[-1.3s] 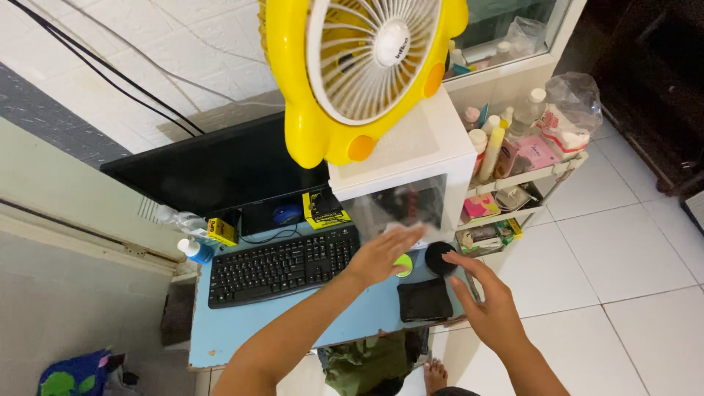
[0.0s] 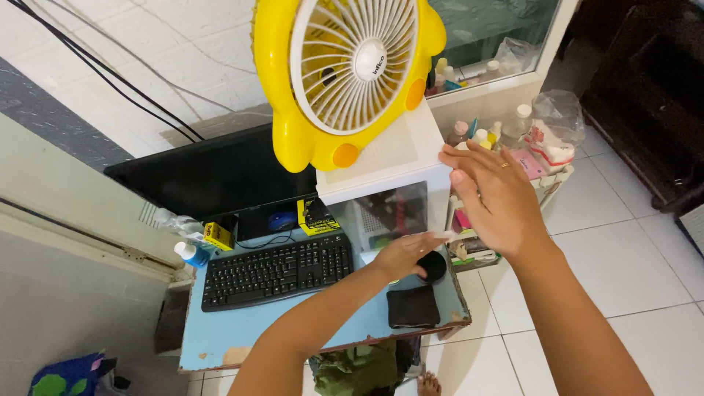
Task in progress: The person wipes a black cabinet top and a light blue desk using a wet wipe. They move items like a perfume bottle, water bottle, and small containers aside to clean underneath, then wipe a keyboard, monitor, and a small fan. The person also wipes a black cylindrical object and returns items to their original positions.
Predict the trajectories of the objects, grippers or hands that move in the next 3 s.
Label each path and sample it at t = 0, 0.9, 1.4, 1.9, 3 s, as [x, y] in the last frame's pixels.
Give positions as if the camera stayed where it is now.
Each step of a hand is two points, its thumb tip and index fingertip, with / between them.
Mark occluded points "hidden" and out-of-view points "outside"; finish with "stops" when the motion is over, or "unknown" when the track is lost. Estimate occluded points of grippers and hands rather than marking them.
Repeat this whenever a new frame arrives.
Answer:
white wet wipe: [441, 236] [407, 131] [422, 136] [350, 175] hidden
left hand: [429, 276]/[444, 237] [440, 188]/[422, 139] [434, 185]/[445, 144] [335, 206]/[354, 182] [432, 248]/[450, 240]
right hand: [458, 174]/[441, 162] [464, 184]/[443, 160] [467, 189]/[440, 165] [464, 189]/[443, 159] [461, 189]/[446, 163]

